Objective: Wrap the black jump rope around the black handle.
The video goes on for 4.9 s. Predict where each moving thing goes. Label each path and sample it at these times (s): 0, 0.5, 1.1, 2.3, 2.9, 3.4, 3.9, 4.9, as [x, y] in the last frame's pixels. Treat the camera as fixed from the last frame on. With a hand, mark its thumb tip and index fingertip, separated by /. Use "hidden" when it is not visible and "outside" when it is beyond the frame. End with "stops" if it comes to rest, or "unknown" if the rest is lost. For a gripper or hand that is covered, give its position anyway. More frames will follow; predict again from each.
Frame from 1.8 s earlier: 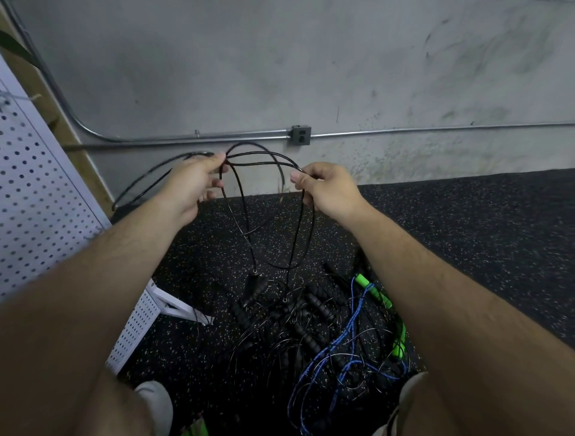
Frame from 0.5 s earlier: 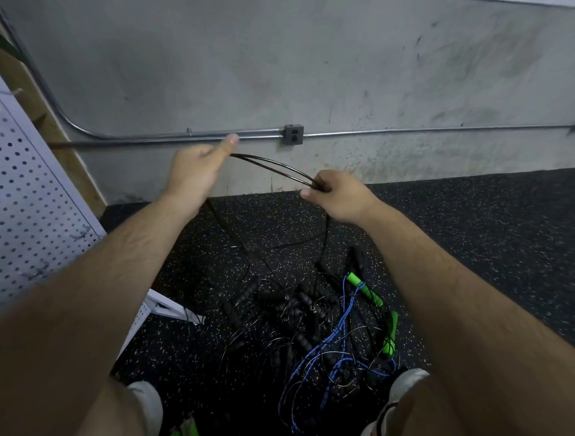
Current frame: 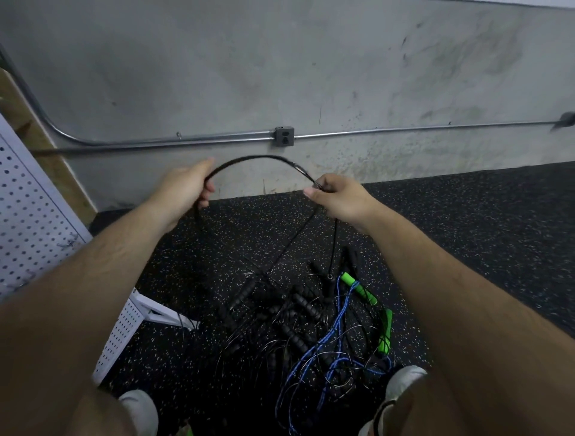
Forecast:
black jump rope with foam handles: [262, 157] [276, 166] [255, 191] [240, 118] [256, 181] [231, 203] [242, 180] [247, 193]
left hand: [215, 160]/[217, 187] [248, 187]/[237, 205] [260, 191]/[259, 205] [214, 154]/[209, 163] [243, 223]/[254, 212] [231, 156]/[242, 166] [252, 206]/[253, 198] [235, 175]/[250, 187]
right hand: [303, 189]/[313, 198] [326, 149]/[317, 161] [249, 174]/[253, 192] [256, 205]/[266, 197] [257, 169]/[247, 182] [231, 235]/[233, 233] [248, 158]/[240, 168] [244, 207]/[246, 216]

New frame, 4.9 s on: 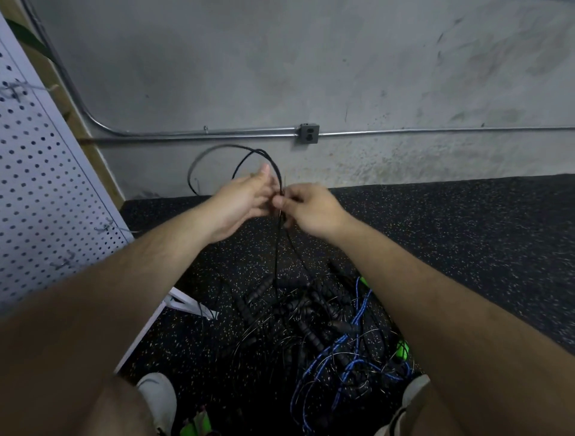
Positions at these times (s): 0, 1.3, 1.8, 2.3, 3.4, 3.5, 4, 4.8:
black jump rope with foam handles: [279, 187] [277, 191] [263, 205] [262, 202] [263, 219] [262, 220] [259, 216] [270, 219]
left hand: [270, 169]/[282, 181] [274, 199]/[285, 205] [260, 167]/[270, 176] [257, 172]/[270, 173] [265, 192]/[276, 198] [263, 191]/[275, 197] [258, 181]/[270, 185] [269, 201]/[278, 203]
right hand: [276, 201]/[277, 210] [279, 158]/[281, 172] [263, 232]/[264, 227] [271, 201]/[272, 201] [270, 235]/[269, 236] [266, 233]/[267, 231] [258, 225]/[260, 218] [269, 176]/[275, 186]

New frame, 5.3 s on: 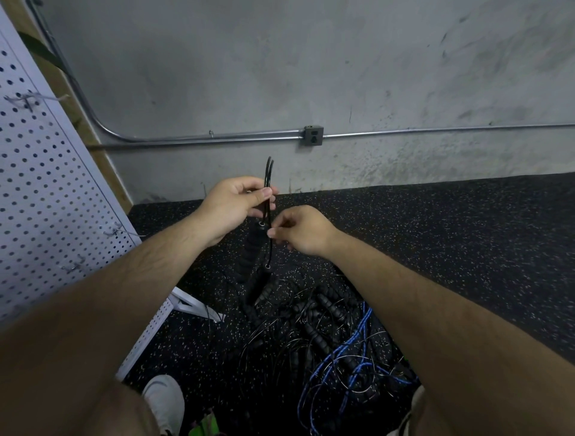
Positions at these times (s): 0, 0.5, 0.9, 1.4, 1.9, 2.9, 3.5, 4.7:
black jump rope with foam handles: [267, 223] [273, 235] [272, 236] [269, 235] [284, 227] [284, 228] [265, 180] [251, 219]
left hand: [267, 189]/[274, 189] [275, 210]/[281, 208] [275, 205]/[280, 204] [259, 194]/[267, 195] [242, 220]/[232, 226] [277, 248]/[273, 206] [265, 189]/[258, 173] [249, 238]/[243, 197]
right hand: [268, 231]/[272, 234] [279, 187]/[279, 193] [284, 181]/[283, 186] [241, 259]/[290, 216] [293, 243]/[297, 212] [291, 243]/[299, 216] [209, 248]/[217, 227] [275, 218]/[293, 229]

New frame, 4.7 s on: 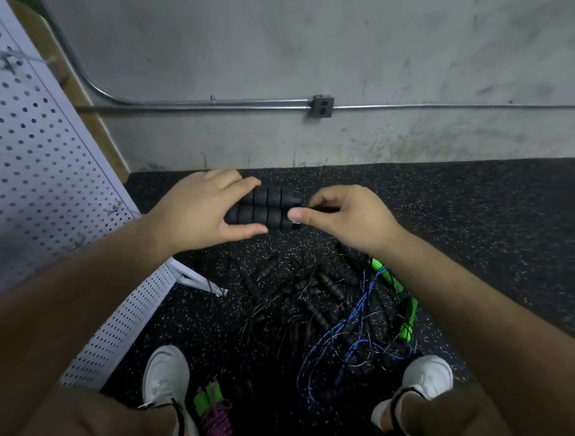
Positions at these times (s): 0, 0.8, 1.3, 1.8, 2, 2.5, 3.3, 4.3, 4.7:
black jump rope with foam handles: [265, 208] [281, 223] [296, 237] [273, 212] [272, 222] [284, 277] [274, 242] [308, 288] [289, 240]
left hand: [262, 228]/[256, 182] [280, 243]/[268, 196] [297, 259]/[285, 215] [271, 230]/[250, 192] [269, 240]/[251, 201] [282, 300]/[275, 255] [278, 269]/[259, 222] [304, 316]/[305, 257] [280, 269]/[276, 215]
right hand: [292, 210]/[309, 220] [305, 222]/[312, 217] [328, 201]/[316, 201] [285, 256]/[286, 278] [283, 261]/[296, 285] [310, 271]/[311, 273] [278, 274]/[280, 295] [318, 236]/[320, 237] [296, 261]/[294, 281]

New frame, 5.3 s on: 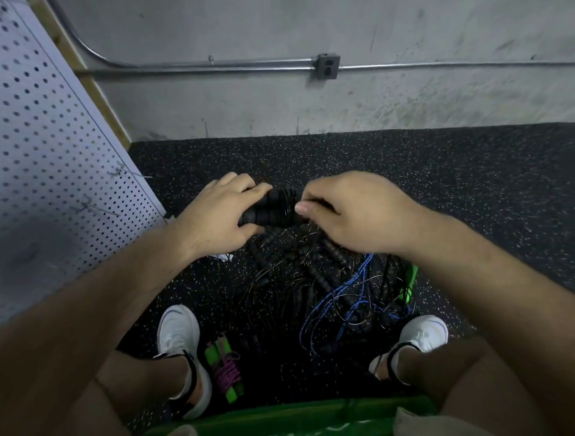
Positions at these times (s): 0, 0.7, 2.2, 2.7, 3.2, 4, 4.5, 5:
black jump rope with foam handles: [276, 208] [297, 209] [277, 197] [287, 238] [313, 228] [302, 250] [308, 204] [250, 161]
left hand: [264, 231]/[271, 187] [282, 235]/[285, 182] [258, 220]/[257, 180] [271, 253]/[277, 218] [289, 254]/[289, 201] [281, 268]/[285, 241] [295, 242]/[279, 191] [256, 188]/[247, 136]
right hand: [298, 200]/[309, 209] [316, 194]/[312, 220] [268, 238]/[275, 259] [297, 191]/[303, 197] [307, 216]/[309, 221] [296, 220]/[304, 218] [297, 228]/[301, 240] [270, 218]/[263, 190]

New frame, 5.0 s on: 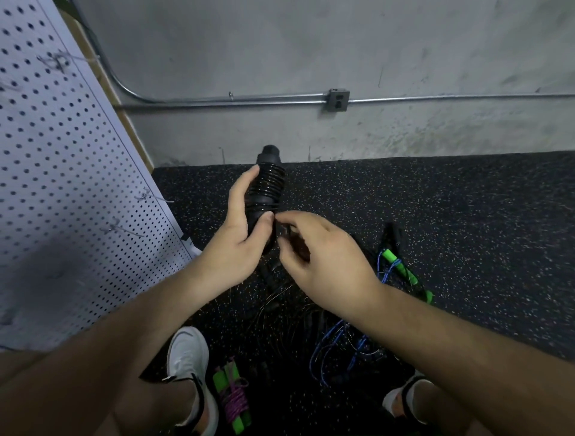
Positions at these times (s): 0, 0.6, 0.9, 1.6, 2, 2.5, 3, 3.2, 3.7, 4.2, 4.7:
black jump rope with foam handles: [267, 191] [278, 190] [277, 192] [278, 196] [274, 189] [288, 200] [281, 204] [286, 209] [281, 204] [286, 256] [296, 244]
left hand: [271, 215]/[265, 168] [286, 212]/[290, 194] [265, 195]/[284, 180] [272, 222]/[281, 190] [280, 227]/[279, 183] [290, 241]/[293, 193] [279, 234]/[291, 196] [284, 238]/[299, 201] [275, 241]/[292, 193] [280, 264]/[301, 211] [285, 235]/[294, 216]
right hand: [284, 242]/[278, 216] [285, 226]/[278, 187] [276, 249]/[270, 197] [303, 212]/[299, 167] [314, 216]/[308, 188] [308, 223]/[308, 236] [300, 232]/[303, 233] [301, 232]/[303, 235] [295, 235]/[291, 232] [287, 239]/[279, 230] [300, 222]/[300, 220]

